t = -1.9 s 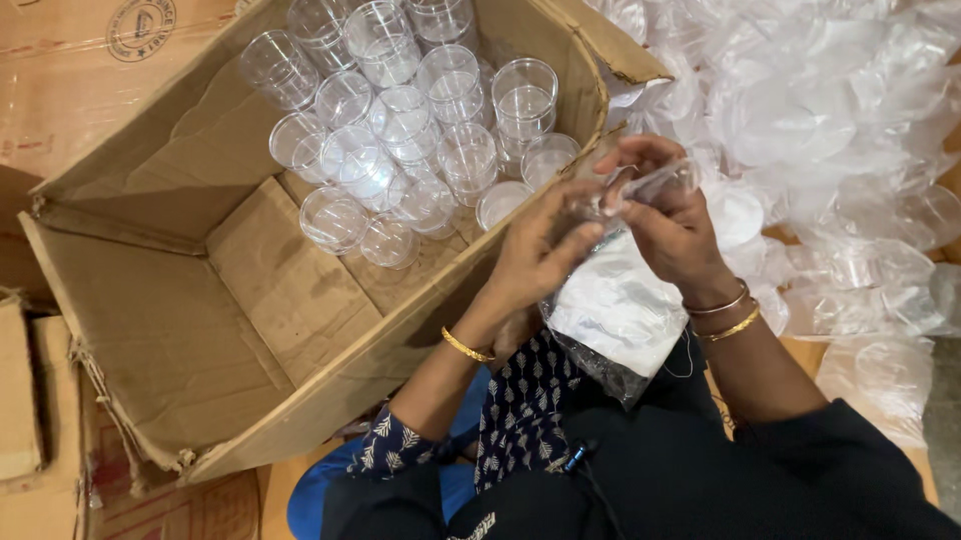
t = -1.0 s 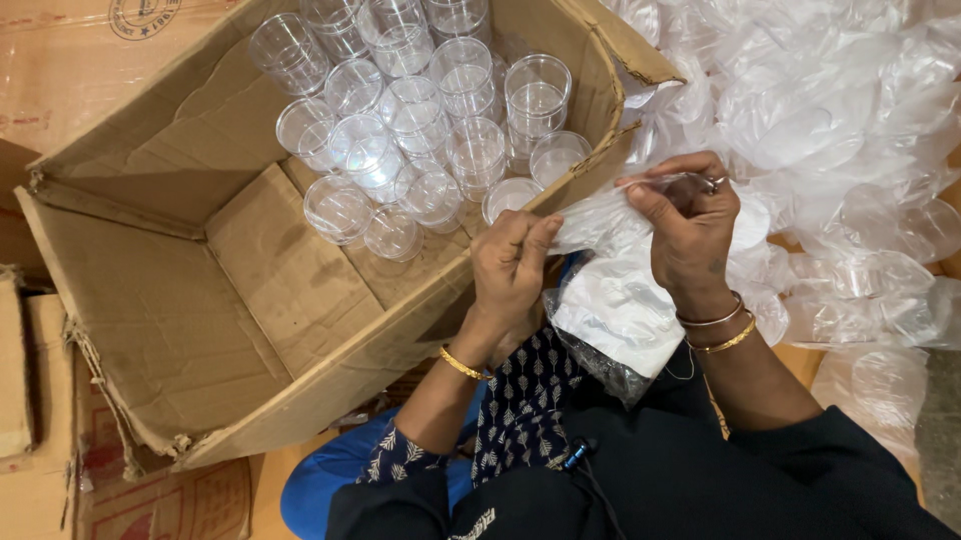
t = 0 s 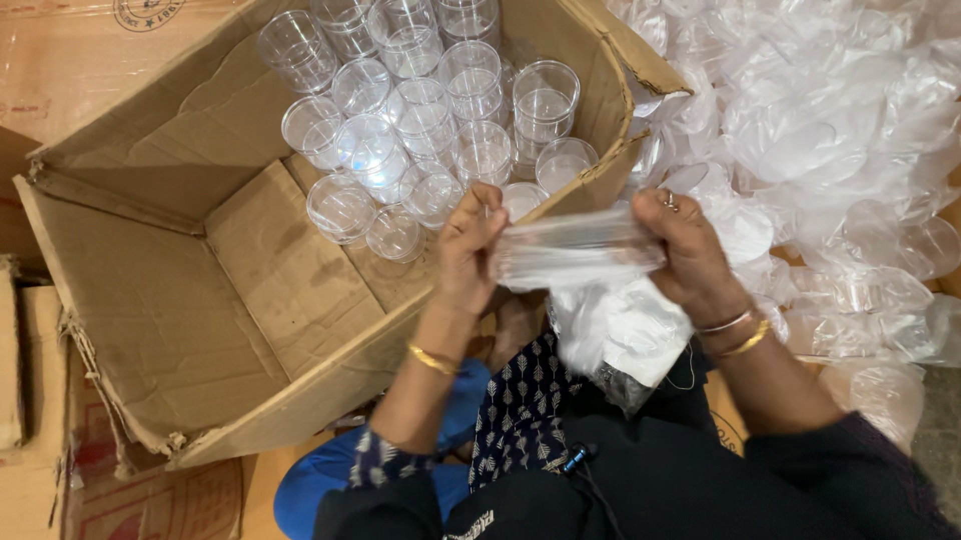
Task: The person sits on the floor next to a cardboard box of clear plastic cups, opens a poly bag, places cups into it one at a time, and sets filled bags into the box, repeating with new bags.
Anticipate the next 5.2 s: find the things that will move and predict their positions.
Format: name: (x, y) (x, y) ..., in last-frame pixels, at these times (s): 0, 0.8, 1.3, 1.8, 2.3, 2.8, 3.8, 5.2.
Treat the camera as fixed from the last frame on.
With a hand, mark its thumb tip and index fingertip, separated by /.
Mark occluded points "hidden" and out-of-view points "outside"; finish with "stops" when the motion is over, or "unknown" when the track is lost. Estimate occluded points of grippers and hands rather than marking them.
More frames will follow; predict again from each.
clear poly bag: (578, 262) (529, 105) (558, 176) (631, 269) hidden hidden hidden hidden
clear plastic cup: (545, 98) (540, 92) (544, 101) (626, 295) hidden hidden hidden hidden
clear packet of poly bags with red print: (631, 342) (631, 342) (631, 342) (631, 342) (624, 330) (616, 362) (621, 395) (634, 404)
left hand: (518, 228)/(506, 218) (518, 117)/(512, 97) (498, 129)/(521, 78) (587, 306)/(606, 260) (493, 341)/(498, 327) (526, 385)/(512, 358) (597, 406)/(604, 373) (598, 402)/(594, 382)
right hand: (643, 203)/(640, 220) (549, 81)/(562, 79) (602, 70)/(611, 73) (658, 198)/(659, 187) (617, 325)/(628, 295) (578, 438)/(566, 421) (643, 428)/(625, 415) (637, 426)/(626, 414)

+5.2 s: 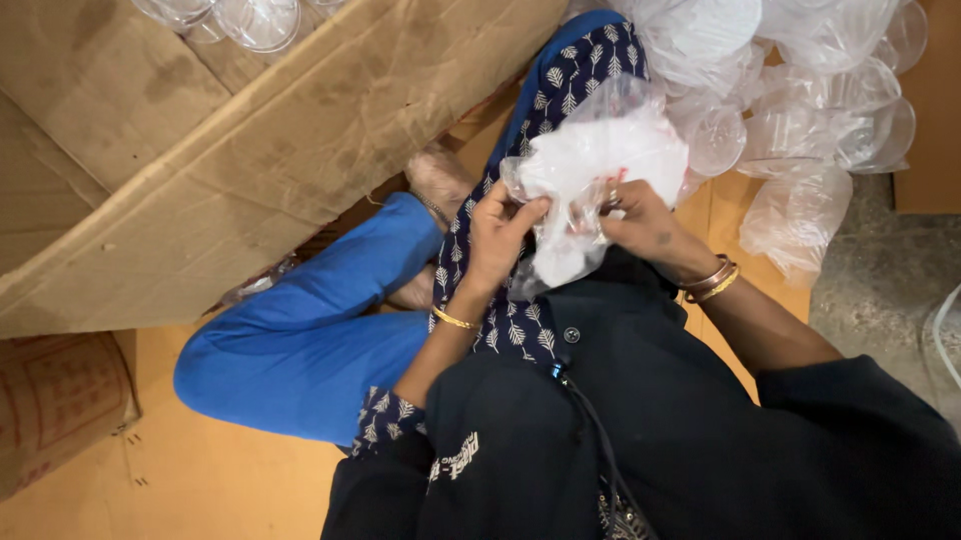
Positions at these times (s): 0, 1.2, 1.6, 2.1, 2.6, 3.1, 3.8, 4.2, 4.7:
clear packet of poly bags with red print: (593, 180) (585, 175) (571, 162) (566, 148) (548, 144) (520, 98) stops
bunch of white poly bags: hidden hidden (626, 153) (682, 126) (679, 160) (625, 162) (452, 252) (459, 255) (489, 233)
left hand: (544, 201)/(540, 180) (557, 218)/(531, 189) (531, 204)/(521, 199) (517, 197)/(509, 188) (498, 188)/(493, 181) (448, 205)/(392, 182) (409, 269)/(405, 252) (435, 238)/(399, 217) (474, 194)/(456, 197)
right hand: (585, 226)/(574, 214) (601, 185)/(596, 185) (672, 131)/(657, 128) (728, 104)/(723, 92) (772, 133)/(751, 123) (620, 302)/(617, 263) (537, 224)/(538, 100) (473, 184)/(462, 194) (441, 185)/(451, 138)

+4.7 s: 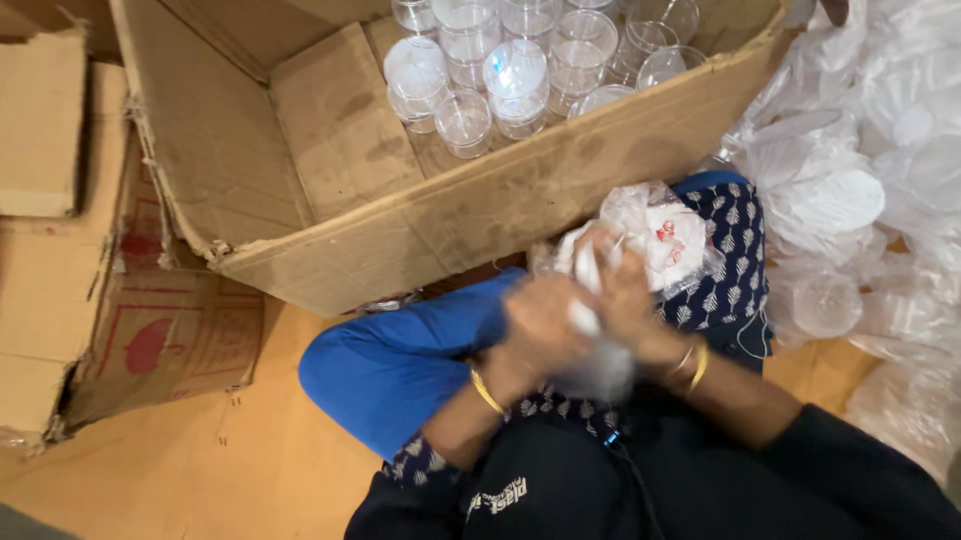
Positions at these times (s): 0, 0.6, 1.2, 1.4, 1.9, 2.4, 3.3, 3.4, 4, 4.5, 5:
bunch of white poly bags: (590, 330) (565, 317) (538, 241) (532, 251) (551, 233) (550, 246) (571, 250) (578, 246) (698, 219) (738, 194) (752, 204)
left hand: (589, 295)/(575, 293) (570, 246)/(558, 249) (457, 208)/(468, 222) (452, 221)/(462, 237) (497, 223)/(490, 239) (518, 234)/(502, 243) (519, 227)/(514, 239) (530, 227)/(523, 236) (484, 201)/(478, 196) (444, 103)/(434, 96) (464, 160)/(470, 99)
right hand: (560, 282)/(578, 249) (558, 244)/(553, 242) (667, 220)/(662, 181) (875, 332)/(847, 292) (611, 190)/(529, 115) (587, 221)/(551, 179) (575, 220)/(537, 205) (578, 220)/(538, 217) (691, 177)/(699, 145) (769, 142)/(787, 112) (770, 160)/(786, 143)

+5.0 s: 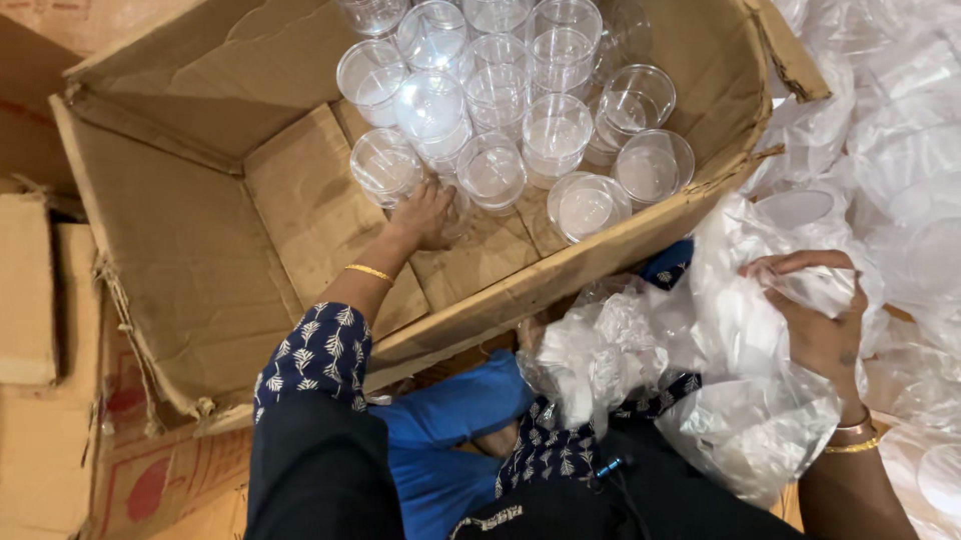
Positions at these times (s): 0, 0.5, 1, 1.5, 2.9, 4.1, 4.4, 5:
bunch of white poly bags: (751, 337) (752, 343) (758, 352) (704, 357) (704, 356) (710, 343) stops
clear plastic cup: (443, 213) (436, 236) (566, 132) hidden hidden hidden hidden (575, 111)
clear plastic cup: hidden hidden hidden hidden (625, 44) (625, 26) (635, 25) (644, 12)
left hand: (448, 249)/(448, 186) (440, 265)/(437, 211) (556, 163)/(583, 86) (606, 44)/(632, 18) (592, 56)/(637, 19) (617, 56)/(650, 28) (631, 55)/(657, 30) (634, 44)/(656, 32)
right hand: (767, 288)/(782, 275) (769, 298)/(781, 279) (773, 294)/(780, 281) (722, 318)/(729, 304) (715, 316)/(726, 306) (723, 313)/(734, 299) stops

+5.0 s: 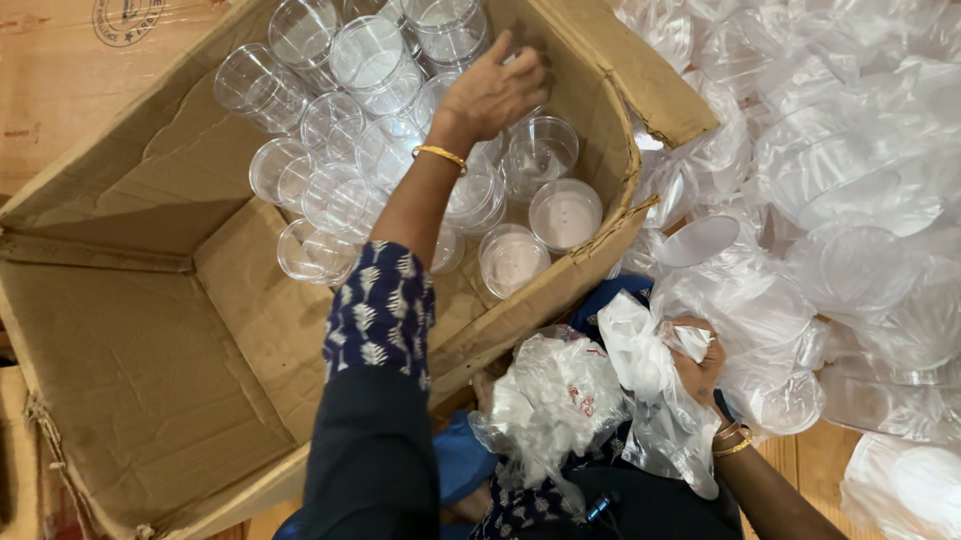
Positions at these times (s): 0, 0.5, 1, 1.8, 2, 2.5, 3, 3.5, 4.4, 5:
bunch of white poly bags: (656, 378) (658, 378) (668, 375) (682, 352) (687, 356) (679, 368) (679, 365) (679, 368) (673, 359) (672, 361)
clear plastic cup: (521, 75) (534, 76) (540, 127) (534, 136) stops
clear plastic cup: (315, 251) (315, 251) (315, 251) (326, 239) (331, 239) (473, 258) (517, 254) stops
clear plastic cup: hidden hidden hidden hidden hidden (318, 272) (318, 272) (342, 252) (424, 239) (421, 221)
left hand: (522, 102)/(541, 89) (524, 116)/(539, 43) (526, 121)/(547, 88) (347, 271)/(294, 223) (354, 262)/(310, 220) (472, 301)/(459, 231) (473, 276)/(469, 223) (378, 283)/(334, 235) (417, 284)/(407, 219) (350, 238)/(348, 173)
right hand: (665, 338)/(674, 327) (666, 335)/(674, 327) (669, 331)/(676, 324) (693, 312)/(699, 298) (696, 320)/(701, 305) (687, 325)/(693, 317) (692, 339)/(697, 312) (688, 322)/(694, 312) stops

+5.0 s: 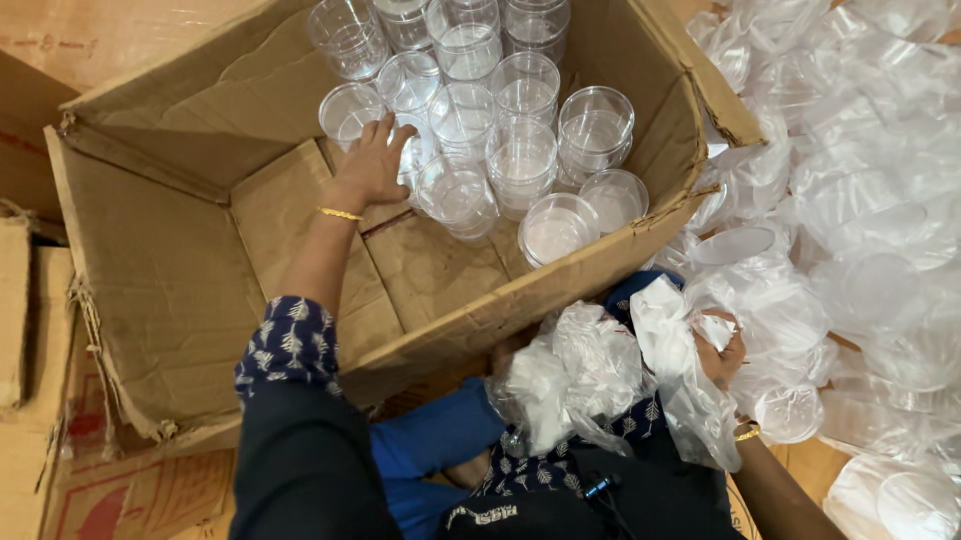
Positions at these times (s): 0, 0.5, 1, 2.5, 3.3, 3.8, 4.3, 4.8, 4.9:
bunch of white poly bags: (680, 363) (679, 362) (677, 365) (672, 364) (662, 477) (668, 457) (735, 401) (706, 192) (702, 193)
clear poly bag: hidden hidden hidden hidden hidden (552, 405) (565, 419) (534, 217) (536, 228)
clear plastic cup: (408, 150) (395, 159) (572, 172) (618, 197) (618, 197) (618, 197) (618, 197) hidden hidden
left hand: (399, 193)/(410, 130) (403, 194)/(389, 134) (558, 208)/(559, 123) (533, 224)/(527, 202) (626, 433)/(620, 403) (510, 349)/(517, 358) (494, 346)/(490, 318) (508, 229)/(511, 222) (520, 238)/(527, 229)
right hand: (695, 326)/(703, 314) (694, 325)/(701, 317) (694, 329)/(700, 319) (696, 324)/(712, 317) (637, 362)/(634, 368) (658, 355)/(646, 362) (674, 342)/(669, 313) (579, 206)/(575, 192) (581, 212)/(578, 199)

